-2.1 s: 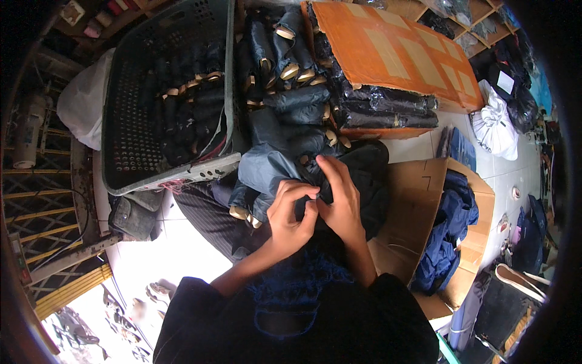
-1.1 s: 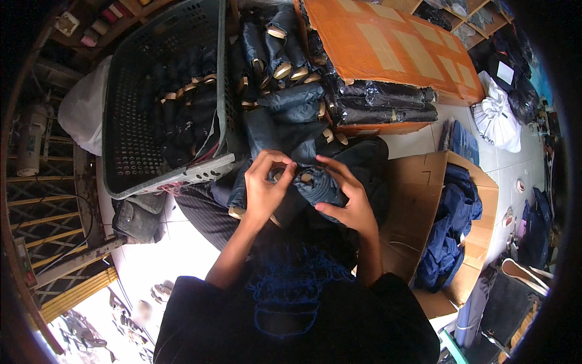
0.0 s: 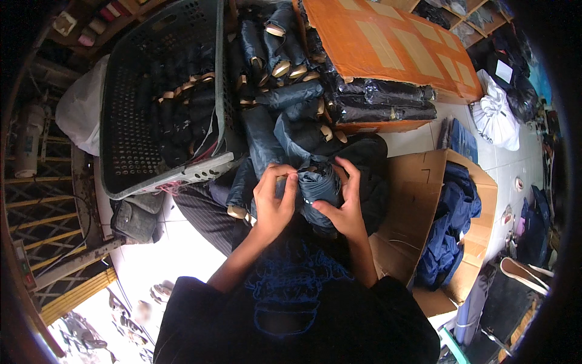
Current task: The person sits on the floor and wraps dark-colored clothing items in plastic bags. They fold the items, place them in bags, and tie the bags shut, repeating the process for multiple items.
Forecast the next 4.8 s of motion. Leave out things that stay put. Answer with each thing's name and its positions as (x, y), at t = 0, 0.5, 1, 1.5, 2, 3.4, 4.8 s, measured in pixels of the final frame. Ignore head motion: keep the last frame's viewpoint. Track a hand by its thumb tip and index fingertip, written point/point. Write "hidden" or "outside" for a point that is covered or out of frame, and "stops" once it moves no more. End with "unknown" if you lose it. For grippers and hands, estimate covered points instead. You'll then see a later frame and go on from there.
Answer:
blue-grey umbrella sleeve: (294, 144) (296, 135) (295, 131) (287, 140) (286, 140) (267, 154) (265, 156)
left hand: (293, 175)/(291, 173) (299, 174)/(297, 173) (304, 176)/(309, 157) (312, 189)/(310, 171) (312, 181)/(311, 156) (310, 196)/(295, 166) (306, 199)/(288, 165)
right hand: (312, 203)/(333, 160) (311, 193)/(339, 159) (309, 202)/(332, 168) (311, 209)/(324, 170) (310, 205)/(322, 167) (300, 209)/(318, 172) (299, 211)/(313, 174)

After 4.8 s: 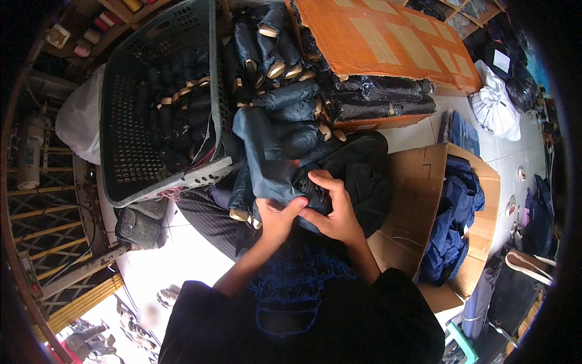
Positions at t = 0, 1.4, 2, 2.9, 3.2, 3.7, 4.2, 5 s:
folded dark blue umbrella: (311, 196) (308, 198) (303, 200) (288, 217) (292, 224) (291, 224) (289, 222) (300, 222)
blue-grey umbrella sleeve: (264, 158) (265, 148) (239, 170) (266, 160) (274, 163) (272, 163) (273, 161) (294, 159)
left hand: (306, 200)/(287, 166) (291, 200)/(287, 168) (275, 197)/(276, 161) (276, 202)/(287, 188) (285, 209)/(299, 201) (281, 205)/(288, 195) (286, 206)/(288, 195) (296, 204)/(290, 193)
right hand: (300, 212)/(312, 175) (298, 214)/(316, 173) (294, 217)/(312, 175) (287, 219)/(293, 187) (299, 187)/(294, 184) (298, 189)/(297, 184) (302, 197)/(302, 190) (299, 190)/(302, 188)

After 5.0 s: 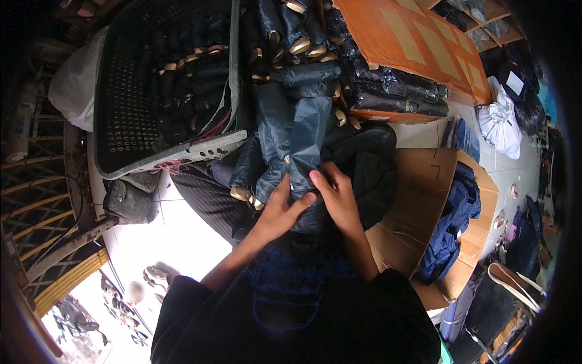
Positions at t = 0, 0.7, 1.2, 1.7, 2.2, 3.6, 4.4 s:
folded dark blue umbrella: (307, 207) (298, 207) (298, 208) (300, 198) (310, 191) (312, 179) (329, 172)
blue-grey umbrella sleeve: (308, 141) (280, 139) (280, 144) (276, 126) (284, 115) (299, 138) (308, 107)
left hand: (306, 188)/(298, 175) (290, 177)/(290, 166) (289, 184)/(286, 175) (293, 156)/(302, 147) (289, 172)/(289, 164) (281, 144)/(286, 136) (298, 157)/(299, 151)
right hand: (311, 174)/(312, 172) (293, 202)/(305, 181) (290, 219)/(306, 183) (291, 210)/(309, 174) (300, 205)/(323, 161) (309, 204)/(331, 165) (323, 187)/(338, 154)

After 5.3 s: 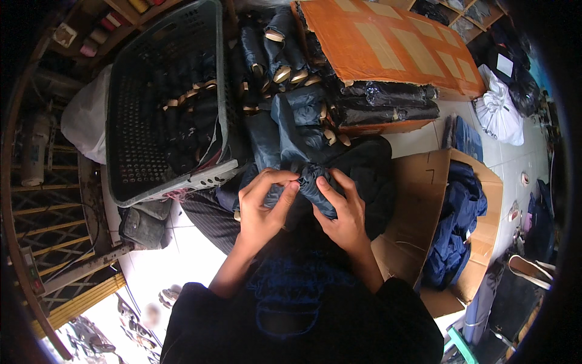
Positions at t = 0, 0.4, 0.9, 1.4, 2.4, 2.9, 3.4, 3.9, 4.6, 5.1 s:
folded dark blue umbrella: (318, 191) (314, 198) (317, 194) (317, 197) (312, 200) (310, 198) (307, 196) (306, 199) (302, 193) (307, 190)
blue-grey umbrella sleeve: (289, 135) (271, 139) (255, 151) (258, 150) (265, 144) (276, 139) (271, 136) (263, 143) (259, 129) (279, 135)
left hand: (294, 184)/(293, 175) (288, 189)/(288, 184) (289, 200)/(279, 193) (297, 204)/(284, 162) (291, 193)/(284, 162) (303, 195)/(298, 162) (292, 185)/(295, 158) (293, 188)/(290, 171) (288, 171)/(291, 157) (309, 178)/(309, 160)
right hand: (317, 204)/(318, 177) (305, 216)/(312, 179) (305, 212)/(317, 180) (304, 216)/(323, 180) (299, 219)/(307, 175) (304, 205)/(314, 171) (300, 211)/(302, 180) (293, 212)/(307, 182) (295, 207)/(300, 173) (303, 203)/(315, 169)

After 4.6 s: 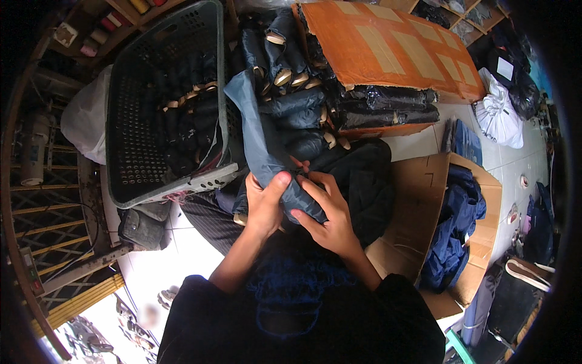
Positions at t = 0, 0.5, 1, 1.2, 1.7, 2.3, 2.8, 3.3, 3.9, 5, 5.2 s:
folded dark blue umbrella: (302, 197) (307, 193) (293, 188) (290, 186) (292, 189) (295, 196) (294, 187) (301, 181) (302, 180) (302, 165) (303, 166)
blue-grey umbrella sleeve: (259, 132) (279, 139) (233, 126) (232, 127) (242, 139) (259, 135) (265, 132) (283, 127) (284, 122) (295, 118) (302, 122)
left hand: (289, 175)/(291, 161) (309, 181)/(309, 164) (277, 159)/(273, 138) (274, 160)/(276, 138) (285, 169)/(286, 151) (293, 167)/(301, 152) (276, 151)/(277, 127) (291, 184)/(290, 173) (292, 173)/(295, 168) (297, 174)/(297, 172) (290, 170)/(286, 168)
right hand: (295, 211)/(300, 177) (303, 206)/(315, 173) (290, 213)/(286, 177) (289, 211)/(287, 173) (291, 211)/(293, 177) (292, 190)/(295, 157) (294, 185)/(298, 155) (302, 174)/(306, 157) (302, 170)/(303, 162) (308, 173)/(305, 150) (313, 180)/(301, 150)

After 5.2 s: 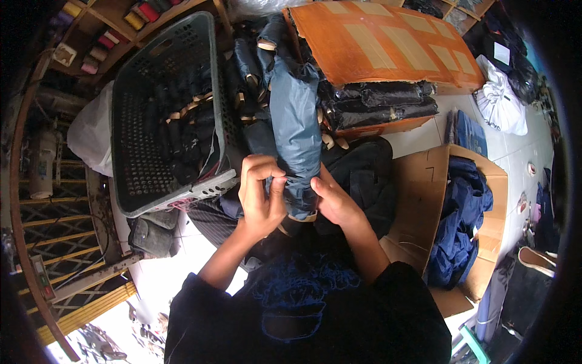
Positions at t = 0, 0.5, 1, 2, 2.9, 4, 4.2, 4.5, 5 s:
folded dark blue umbrella: (300, 168) (302, 171) (282, 171) (270, 157) (277, 159) (271, 196) stops
blue-grey umbrella sleeve: (296, 126) (294, 128) (267, 145) (258, 141) (271, 146) (271, 196) stops
blue-grey umbrella sleeve: hidden hidden hidden hidden hidden (352, 161) (368, 149) (383, 136) (384, 154)
left hand: (284, 173)/(278, 171) (273, 183)/(265, 161) (292, 176)/(298, 155) (294, 173)/(302, 162) (302, 179)/(299, 153) (258, 214)/(250, 189) (257, 216)/(250, 190) (341, 230)/(355, 202) (360, 214)/(367, 188)
right hand: (306, 182)/(295, 153) (299, 178)/(294, 165) (293, 186)/(284, 177) (296, 195)/(287, 190) (300, 200)/(296, 206) (376, 148)/(378, 138) (398, 144)/(400, 138) (411, 149)/(408, 147) (414, 166)/(413, 163)

